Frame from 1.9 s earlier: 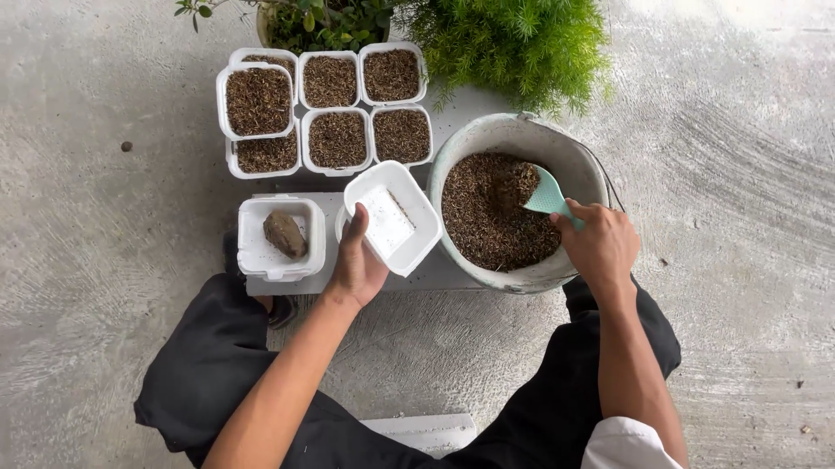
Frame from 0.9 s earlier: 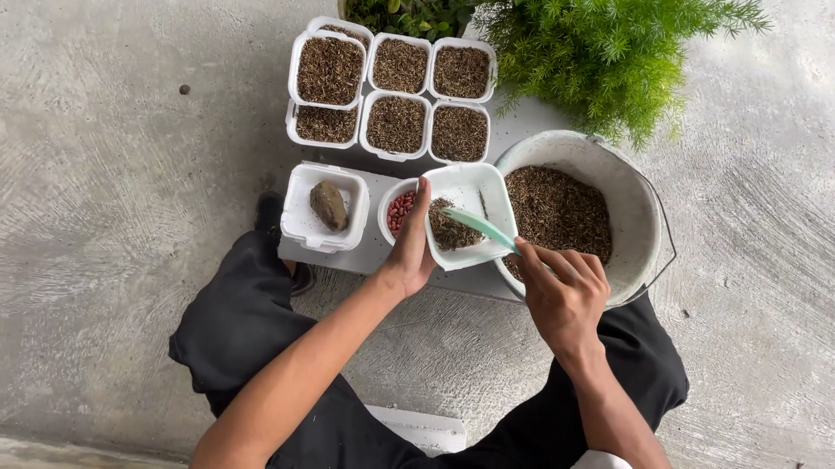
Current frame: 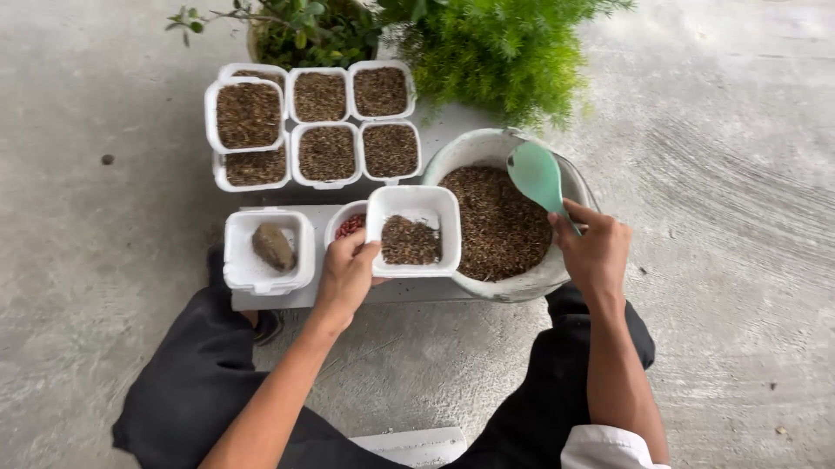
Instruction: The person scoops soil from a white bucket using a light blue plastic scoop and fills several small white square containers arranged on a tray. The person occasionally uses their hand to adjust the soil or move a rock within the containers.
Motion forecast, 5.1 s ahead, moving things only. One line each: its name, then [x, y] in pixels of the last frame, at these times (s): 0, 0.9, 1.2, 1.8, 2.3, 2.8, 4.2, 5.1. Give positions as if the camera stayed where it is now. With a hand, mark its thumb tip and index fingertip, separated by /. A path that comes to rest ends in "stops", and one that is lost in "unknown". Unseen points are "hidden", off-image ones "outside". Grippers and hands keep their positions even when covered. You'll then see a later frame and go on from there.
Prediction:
light blue plastic scoop: [544, 190] [510, 208] [542, 204] [466, 228] [459, 219] [471, 227] [495, 208] [483, 211]
white square plastic container: [414, 232] [428, 238] [426, 234] [421, 231] [422, 230] [421, 226] [419, 218] [422, 217]
left hand: [376, 244]/[376, 231] [378, 237]/[388, 262] [378, 235]/[381, 236] [378, 240]/[378, 220] [377, 237]/[375, 226] [375, 233]/[381, 220] [382, 242]/[386, 201] [391, 240]/[392, 197]
right hand: [556, 218]/[561, 202] [524, 218]/[520, 222] [558, 217]/[555, 215] [480, 254]/[482, 229] [490, 242]/[483, 229] [500, 250]/[497, 238] [521, 237]/[523, 229] [510, 236]/[508, 224]

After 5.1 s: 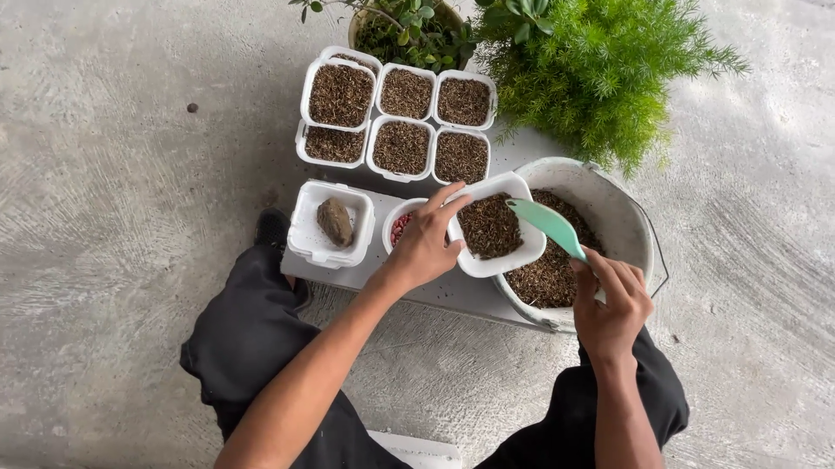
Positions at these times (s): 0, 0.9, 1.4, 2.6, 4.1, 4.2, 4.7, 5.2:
light blue plastic scoop: [557, 231] [563, 228] [582, 246] [554, 249] [592, 250] [617, 262] [586, 236] [588, 228]
white square plastic container: [494, 224] [500, 231] [497, 235] [501, 239] [512, 246] stops
left hand: [459, 240]/[469, 199] [481, 273]/[470, 190] [469, 270]/[469, 192] [482, 273]/[470, 202] [492, 280]/[487, 208] stops
right hand: [579, 259]/[580, 247] [592, 261]/[597, 247] [593, 269]/[600, 254] [596, 267]/[595, 264] [538, 256]/[535, 253] [551, 260]/[551, 256] [534, 244]/[530, 237] [532, 237]/[526, 233]

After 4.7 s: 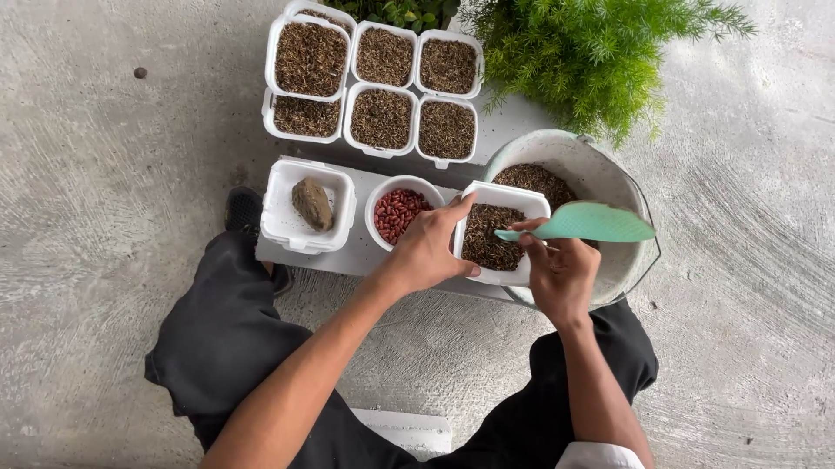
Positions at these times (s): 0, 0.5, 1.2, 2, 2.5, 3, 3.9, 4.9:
light blue plastic scoop: [578, 223] [579, 214] [615, 205] [559, 231] stops
white square plastic container: [501, 233] [501, 233] [505, 234] [422, 172] [379, 139] [381, 138] [409, 139] [483, 205]
left hand: [478, 270]/[473, 191] [481, 270]/[477, 191] [484, 273]/[471, 195] [404, 224]/[372, 137] [370, 194]/[328, 103] [374, 193]/[331, 99] [401, 193]/[360, 98] [458, 249]/[447, 162]
right hand: [525, 234]/[522, 227] [523, 227]/[517, 222] [554, 217]/[554, 210] [551, 274]/[541, 272] [414, 233]/[418, 222] [406, 218]/[413, 219] [415, 211]/[422, 212] [526, 200]/[530, 201]

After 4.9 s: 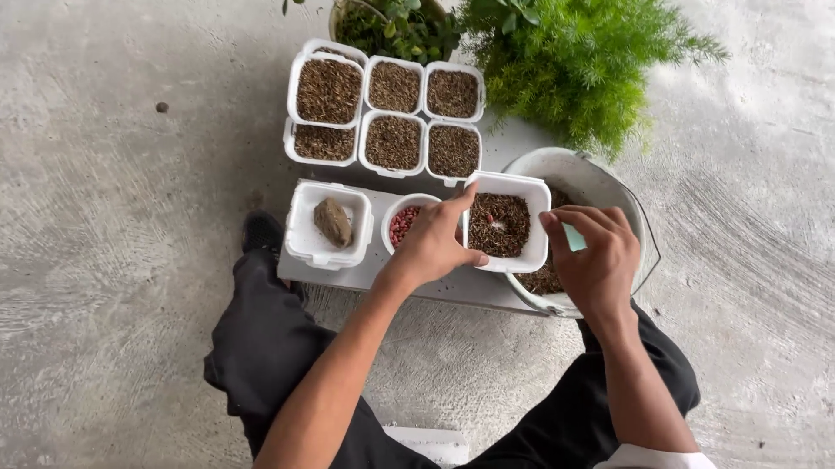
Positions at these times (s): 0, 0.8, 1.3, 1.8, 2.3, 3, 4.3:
light blue plastic scoop: [575, 240] [575, 240] [575, 240] [575, 240] [571, 273] [558, 220] [552, 216]
white square plastic container: [506, 221] [510, 228] [508, 228] [502, 222] [486, 215] [489, 214] [501, 216]
small red seed: [489, 219] [512, 227] [508, 222] [503, 215] [503, 215] [503, 215] hidden
left hand: [485, 262]/[471, 184] [489, 268]/[477, 193] [485, 267]/[475, 193] [475, 249]/[466, 189] [463, 239]/[459, 180] [458, 231]/[460, 191] [462, 230]/[471, 194]
right hand: [546, 215]/[550, 217] [500, 255]/[509, 228] [517, 241]/[530, 217] [567, 255]/[582, 267] [600, 293]/[601, 304] [566, 228]/[560, 231] [551, 237]/[557, 226]

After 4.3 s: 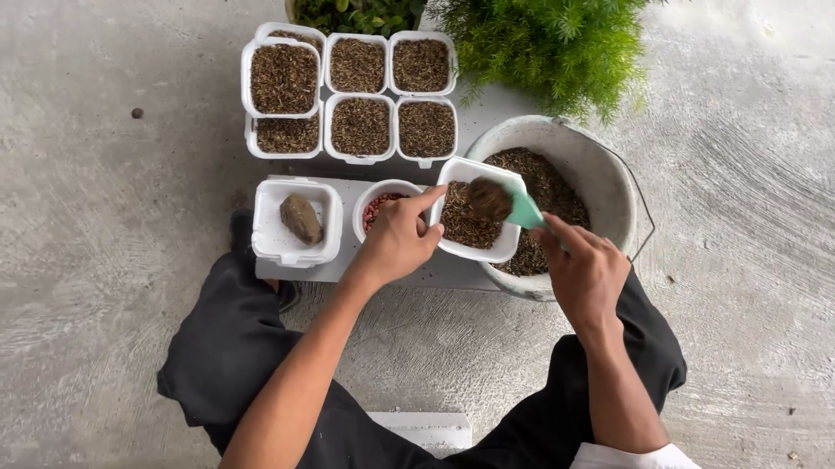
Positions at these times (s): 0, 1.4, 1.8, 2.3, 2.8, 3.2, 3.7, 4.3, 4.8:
light blue plastic scoop: [524, 212] [561, 197] [551, 208] [541, 214] [564, 210] [605, 215] [558, 225] [491, 229] [581, 228]
white square plastic container: [478, 210] [466, 210] [466, 208] [467, 209] [462, 205] [464, 199] [464, 203] stops
left hand: [436, 229]/[445, 188] [429, 225]/[430, 190] [431, 226]/[430, 188] [433, 227]/[428, 195] [433, 234]/[421, 186] [428, 222]/[421, 192] [439, 236]/[425, 181] [437, 239]/[429, 183] [431, 239]/[420, 183]
right hand: [536, 228]/[543, 215] [551, 213]/[558, 218] [544, 211]/[545, 217] [530, 213]/[535, 220] [549, 214]/[549, 215] [594, 217]/[586, 219] [565, 218]/[562, 220] [528, 224]/[528, 220] [592, 235]/[594, 232]

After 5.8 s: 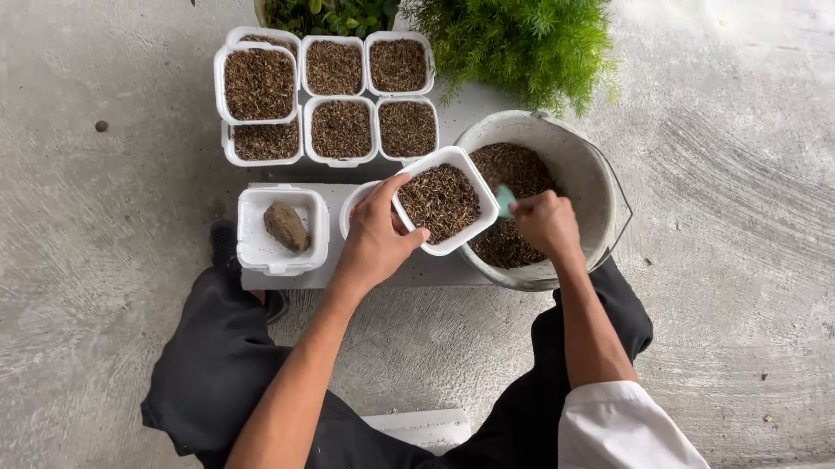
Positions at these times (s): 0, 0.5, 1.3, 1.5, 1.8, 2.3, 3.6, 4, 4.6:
light blue plastic scoop: [505, 203] [557, 200] [515, 190] [490, 205] [582, 209] [519, 198] [569, 234] stops
white square plastic container: [444, 199] [448, 198] [452, 203] [451, 202] [448, 207] [455, 204] [471, 200] [484, 196] [467, 205]
left hand: [418, 233]/[403, 178] [422, 230]/[403, 182] [432, 241]/[412, 176] [431, 240]/[411, 178] [426, 247]/[404, 182] [432, 245]/[413, 180] unknown
right hand: [516, 207]/[513, 207] [572, 211]/[570, 208] [531, 205]/[531, 196] [510, 210]/[507, 203] [590, 211]/[593, 212] [532, 205]/[533, 204] [513, 204]/[503, 212] [526, 208]/[515, 210] [511, 228]/[502, 229]

